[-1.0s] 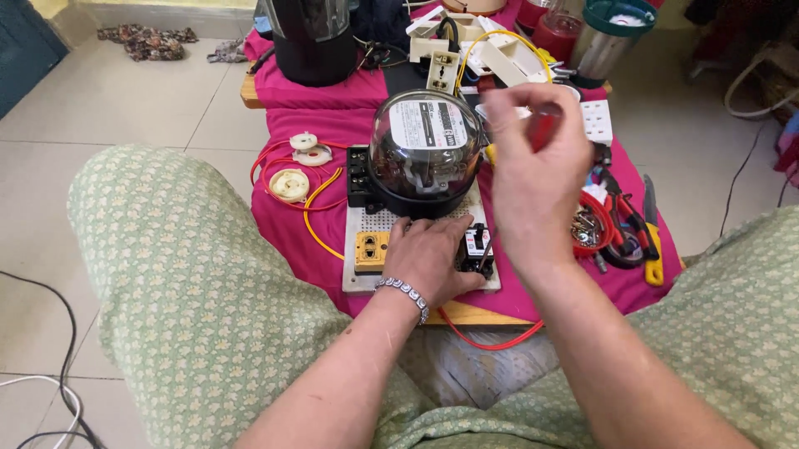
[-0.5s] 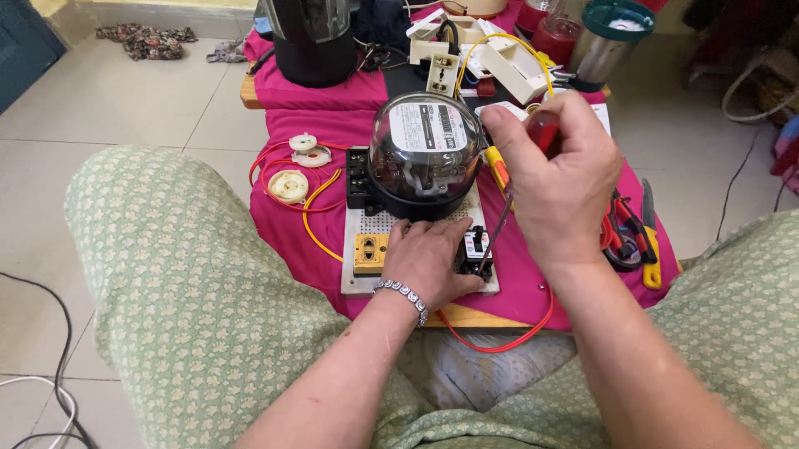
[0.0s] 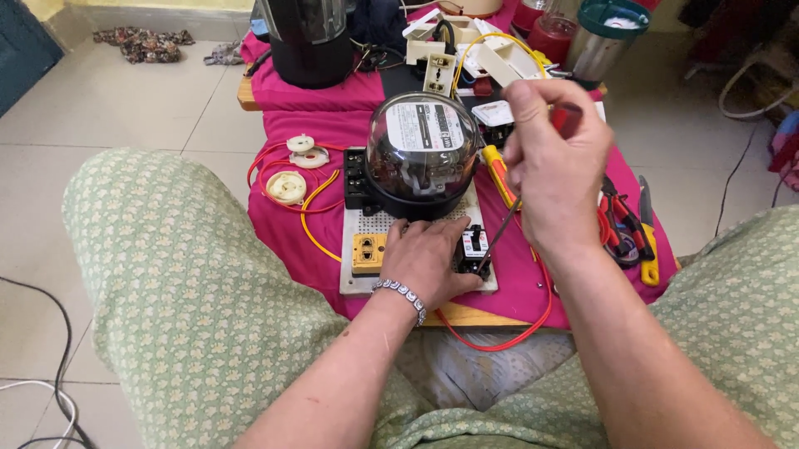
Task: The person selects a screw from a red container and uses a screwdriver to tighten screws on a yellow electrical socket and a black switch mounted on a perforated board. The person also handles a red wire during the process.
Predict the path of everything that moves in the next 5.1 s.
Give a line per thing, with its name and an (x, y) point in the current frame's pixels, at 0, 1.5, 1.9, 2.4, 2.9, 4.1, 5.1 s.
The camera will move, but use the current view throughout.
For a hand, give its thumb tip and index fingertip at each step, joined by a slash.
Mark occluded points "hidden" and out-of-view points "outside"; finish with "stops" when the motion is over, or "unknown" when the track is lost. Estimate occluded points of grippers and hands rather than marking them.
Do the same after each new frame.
red-handled screwdriver: (522, 193) (490, 195) (515, 181) (500, 182) (537, 140) (532, 188) (521, 153)
black switch with white label: (474, 248) (474, 248) (474, 248) (474, 248) (474, 248) (474, 248) (489, 257)
left hand: (474, 281)/(463, 219) (475, 282)/(463, 217) (474, 281)/(463, 218) (474, 284)/(463, 219) (474, 282)/(463, 219) (468, 287)/(465, 218) (489, 242)/(491, 239)
right hand: (517, 91)/(517, 94) (469, 100)/(491, 111) (508, 81)/(483, 106) (518, 94)/(479, 112) (485, 105)/(518, 126) (512, 122)/(534, 137) (507, 176)/(499, 150)

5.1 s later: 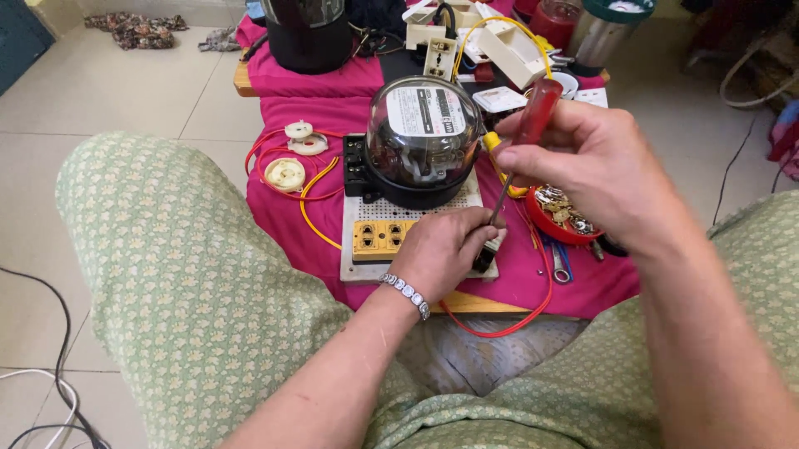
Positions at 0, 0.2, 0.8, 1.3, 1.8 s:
red-handled screwdriver: (524, 140) (525, 136) (515, 154) (518, 148) (520, 154)
left hand: (490, 232)/(492, 229) (495, 231)/(490, 218) (497, 233)/(492, 216) (494, 227)/(498, 219) (497, 227)/(499, 213)
right hand: (510, 164)/(501, 137) (499, 159)/(507, 134) (486, 176)/(493, 153) (501, 169)/(523, 152) (515, 182)/(510, 152)

